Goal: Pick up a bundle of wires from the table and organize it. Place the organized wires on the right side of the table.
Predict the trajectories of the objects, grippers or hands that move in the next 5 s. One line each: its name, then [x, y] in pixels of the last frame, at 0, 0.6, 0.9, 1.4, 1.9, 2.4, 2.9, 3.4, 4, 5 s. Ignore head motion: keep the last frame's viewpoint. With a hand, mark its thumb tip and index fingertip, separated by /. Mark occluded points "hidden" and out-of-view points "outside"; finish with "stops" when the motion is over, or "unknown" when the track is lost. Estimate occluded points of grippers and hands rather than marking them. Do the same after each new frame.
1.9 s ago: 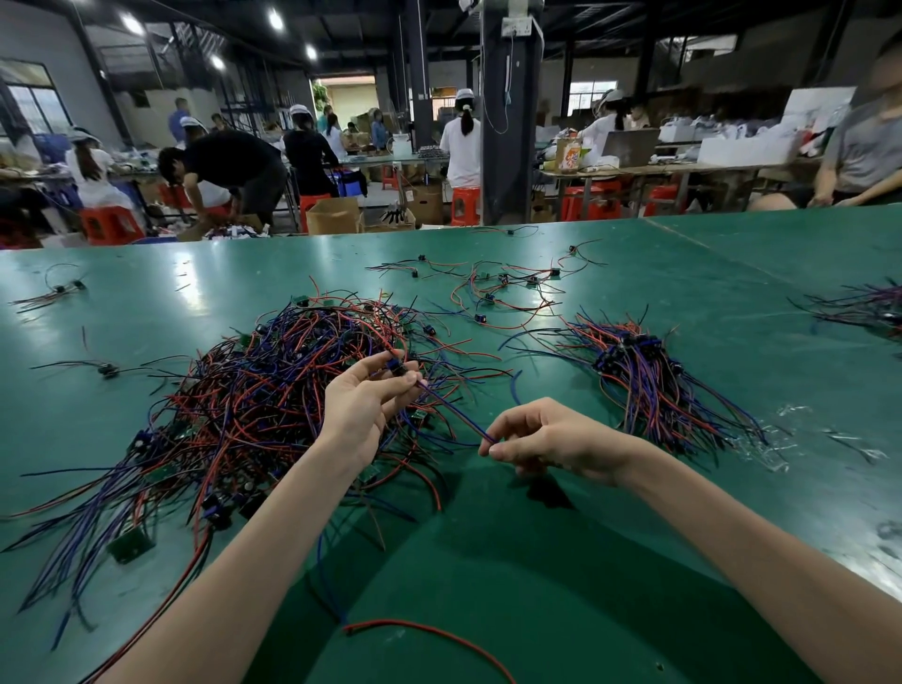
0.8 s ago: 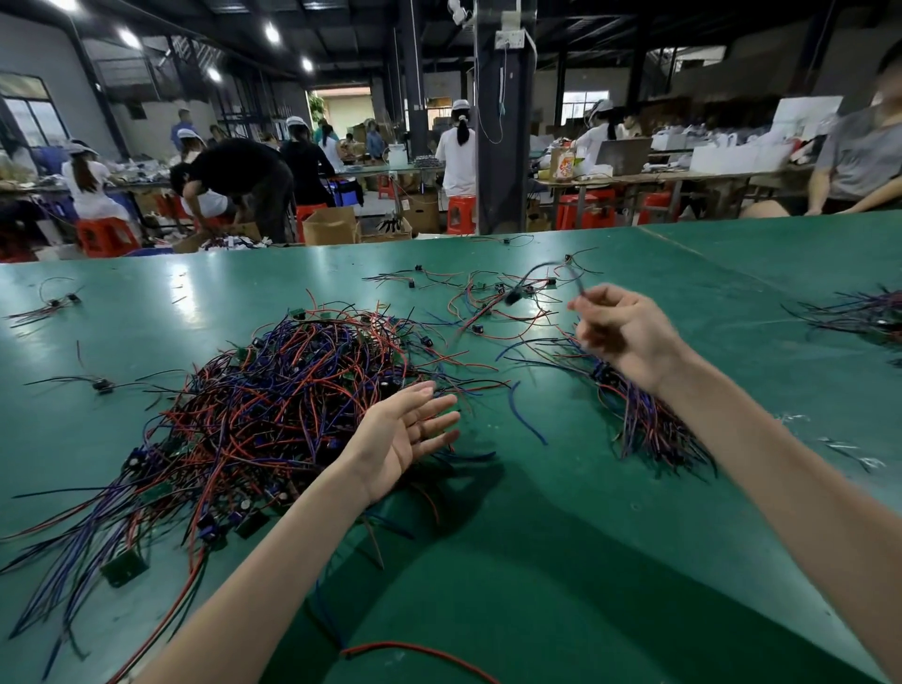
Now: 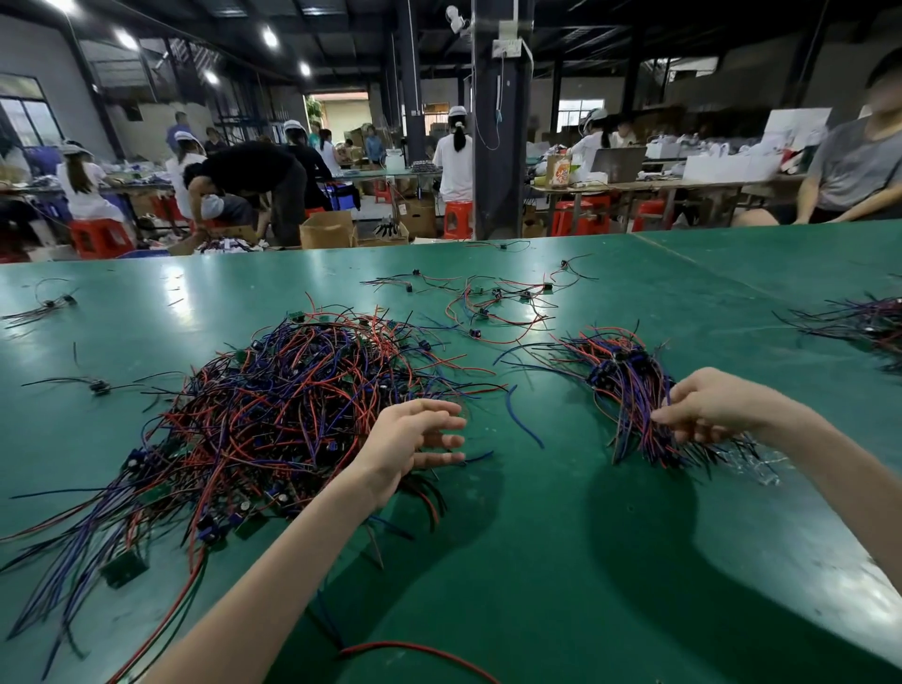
small circuit board with red, black and blue wires: hidden hidden hidden [385, 365] [518, 410] [509, 423] [514, 438] [508, 443] [476, 464] [472, 470]
left hand: [446, 417]/[460, 415] [368, 420]/[364, 393] [360, 396]/[356, 393] [378, 368]/[388, 363] [517, 474]/[523, 468] [502, 438]/[503, 445] [509, 443]/[514, 450] [512, 453]/[514, 459] [495, 442]/[503, 450] [490, 452]/[490, 458]
right hand: [650, 417]/[672, 429] [531, 420]/[563, 439] [529, 421]/[561, 447] [527, 422]/[567, 450] [522, 401]/[508, 414] [508, 422]/[498, 416] [505, 434]/[506, 431] [500, 441]/[501, 446] [553, 388]/[560, 395] [570, 378]/[564, 382]

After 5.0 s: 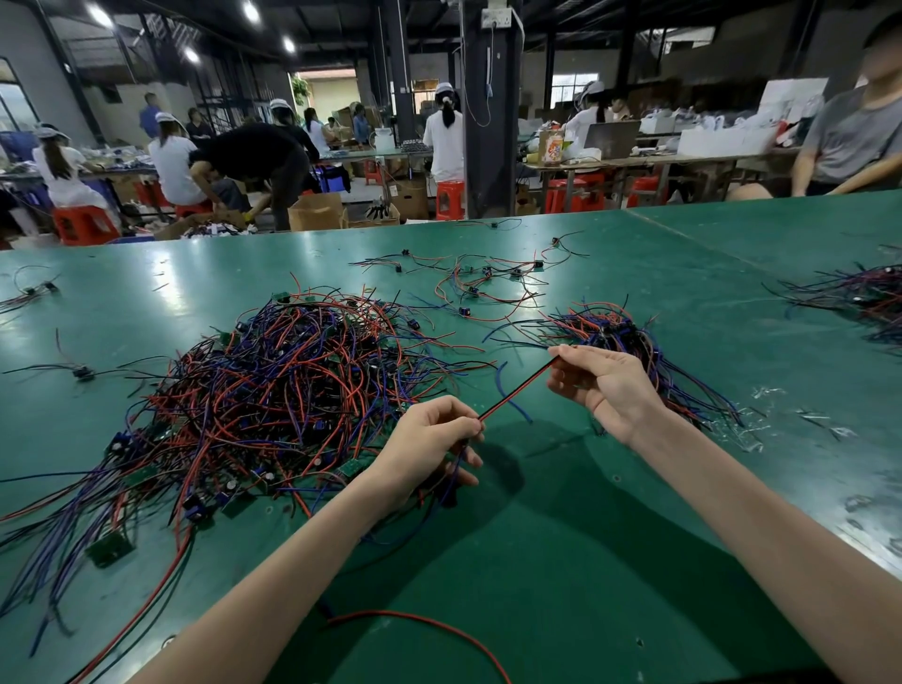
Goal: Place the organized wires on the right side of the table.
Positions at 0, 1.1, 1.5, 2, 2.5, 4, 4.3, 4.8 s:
small circuit board with red, black and blue wires: [459, 444] [494, 453] [491, 452] [465, 405] [454, 386] [386, 368] [382, 357] [376, 360]
left hand: [478, 426]/[477, 431] [507, 443]/[508, 447] [507, 440]/[509, 444] [472, 388]/[474, 389] [467, 395]/[467, 371] [399, 368]/[387, 356] [396, 357]/[383, 343] [389, 357]/[378, 347]
right hand: [558, 351]/[551, 355] [564, 354]/[563, 365] [569, 346]/[566, 360] [459, 420]/[457, 434] [467, 433]/[469, 436] [482, 452]/[449, 441] [487, 462]/[474, 464] [467, 438]/[467, 445]

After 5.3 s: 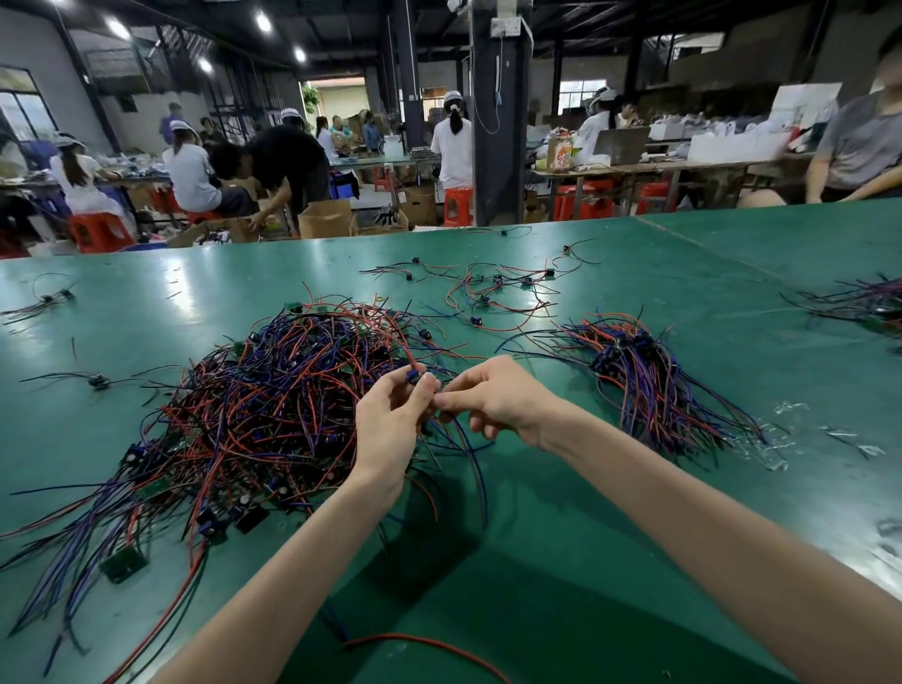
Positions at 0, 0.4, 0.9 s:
small circuit board with red, black and blue wires: [416, 378] [536, 297] [608, 356]
right hand: [432, 400]/[438, 406] [541, 323]/[546, 326] [628, 357]/[640, 367]

